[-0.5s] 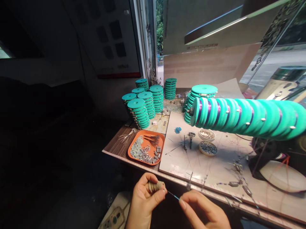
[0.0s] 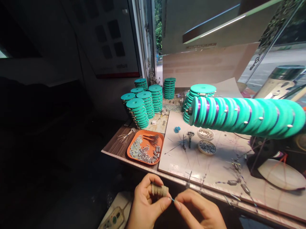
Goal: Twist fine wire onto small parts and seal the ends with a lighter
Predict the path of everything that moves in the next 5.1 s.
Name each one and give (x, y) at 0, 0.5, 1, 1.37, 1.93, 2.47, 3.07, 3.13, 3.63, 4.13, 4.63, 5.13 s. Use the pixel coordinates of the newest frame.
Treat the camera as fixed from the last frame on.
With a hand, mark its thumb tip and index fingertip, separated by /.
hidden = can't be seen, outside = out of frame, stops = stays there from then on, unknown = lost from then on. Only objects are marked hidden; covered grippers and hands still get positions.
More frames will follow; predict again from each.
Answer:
small blue sleeve on fine wire: (173, 200) (173, 196) (183, 178) (183, 177) (189, 178) (220, 183) (224, 183) (224, 183) (200, 212) (188, 219) (187, 214) (186, 221)
left hand: (172, 199)/(162, 188) (168, 198)/(170, 191) (169, 199)/(176, 174) (166, 194)/(175, 172) (163, 192)/(174, 172) (165, 188)/(175, 170) (165, 185)/(176, 168) (165, 185)/(176, 168) (197, 219)/(196, 211) (185, 223)/(182, 217) (185, 215)/(184, 218) (188, 225)/(184, 224)

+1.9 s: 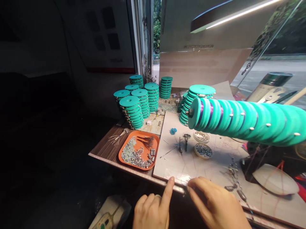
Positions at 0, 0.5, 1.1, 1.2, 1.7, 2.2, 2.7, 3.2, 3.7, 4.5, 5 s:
small blue sleeve on fine wire: (186, 186) (218, 192) (222, 192) (222, 191) outside outside outside outside outside hidden hidden
left hand: (158, 202)/(170, 179) (160, 197)/(171, 177) (160, 194)/(172, 176) (160, 193)/(172, 175) outside/(196, 228) outside outside outside outside outside outside
right hand: (195, 186)/(190, 193) (227, 191)/(221, 200) (232, 191)/(226, 201) (233, 191)/(225, 200) outside outside outside outside (179, 223)/outside outside outside

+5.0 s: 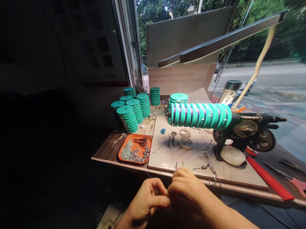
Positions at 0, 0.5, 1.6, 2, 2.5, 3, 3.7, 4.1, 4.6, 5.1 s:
left hand: (174, 204)/(163, 196) (176, 206)/(154, 196) (178, 209)/(173, 209) (177, 211)/(172, 214) (179, 217)/(175, 222) (181, 221)/(181, 228) (178, 217)/(175, 225) (177, 217)/(173, 224) (179, 218)/(174, 225) (179, 218)/(175, 226)
right hand: (170, 198)/(172, 203) (174, 207)/(169, 205) (179, 203)/(182, 212) (177, 205)/(180, 214) (180, 214)/(177, 218) (180, 217)/(184, 224) (180, 215)/(177, 216) (179, 211)/(180, 223) (181, 212)/(180, 221) (181, 212)/(180, 223)

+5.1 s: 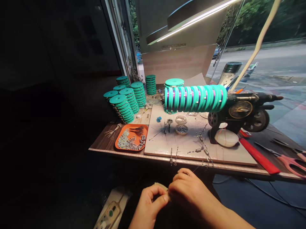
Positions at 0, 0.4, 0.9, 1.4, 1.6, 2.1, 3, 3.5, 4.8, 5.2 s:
small blue sleeve on fine wire: (169, 197) (170, 196) (171, 198) (172, 198) (173, 199) (173, 198) (199, 190) (199, 198) (176, 177) (180, 180)
left hand: (171, 196)/(168, 203) (172, 197)/(169, 205) (174, 198)/(171, 204) (172, 199)/(171, 203) (173, 200)/(170, 204) (173, 200)/(170, 204) (205, 196)/(203, 196) (208, 206)/(208, 208) (179, 179)/(177, 183) (185, 180)/(182, 186)
right hand: (173, 191)/(173, 200) (174, 195)/(171, 198) (174, 193)/(176, 201) (177, 196)/(178, 203) (177, 193)/(181, 203) (177, 199)/(174, 200) (214, 214)/(201, 219) (206, 214)/(204, 228) (183, 168)/(183, 176) (181, 167)/(183, 177)

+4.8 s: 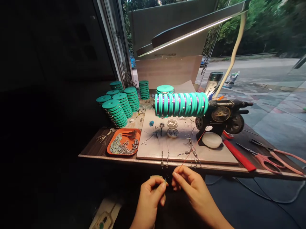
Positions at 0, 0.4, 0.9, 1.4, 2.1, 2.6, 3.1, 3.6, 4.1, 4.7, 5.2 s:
small blue sleeve on fine wire: (166, 181) (170, 183) (169, 185) (167, 185) (169, 188) (168, 187) (171, 189) (175, 192) (178, 193) (183, 199) hidden
thin red thread: (184, 162) (184, 161) (189, 157) hidden hidden hidden hidden (183, 176) (184, 178) (190, 179) hidden
left hand: (169, 182)/(168, 186) (175, 183)/(172, 189) (171, 185)/(171, 191) (168, 186)/(169, 190) (171, 188)/(167, 192) (169, 187)/(167, 192) (158, 181)/(163, 184) (179, 193)/(173, 198) (181, 192)/(178, 198) (187, 202)/(183, 206) (185, 202)/(178, 202)
right hand: (172, 171)/(173, 179) (171, 170)/(173, 180) (179, 178)/(170, 177) (169, 184)/(167, 189) (170, 184)/(170, 191) (172, 188)/(173, 192) (155, 166)/(155, 168) (180, 200)/(178, 201) (177, 201)/(176, 210) (185, 206)/(182, 211) (156, 116)/(159, 94)

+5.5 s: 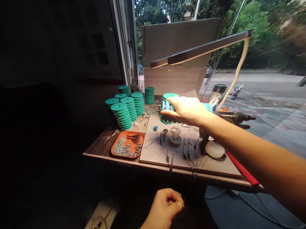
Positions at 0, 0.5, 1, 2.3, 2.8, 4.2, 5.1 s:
small blue sleeve on fine wire: hidden hidden hidden (188, 202) hidden hidden (180, 190)
thin red thread: hidden hidden hidden (198, 174) hidden (206, 156) (185, 185)
left hand: (188, 204)/(181, 206) (186, 200)/(179, 204) (178, 190)/(174, 196) (191, 205)/(188, 208) (178, 194)/(178, 195) (170, 180)/(178, 182) (182, 189)/(178, 195)
right hand: (161, 112)/(168, 105) (172, 86)/(179, 101) (168, 90)/(177, 98) (196, 210)/(188, 210) (168, 195)/(169, 198) (173, 171)/(173, 175) (193, 184)/(186, 182)

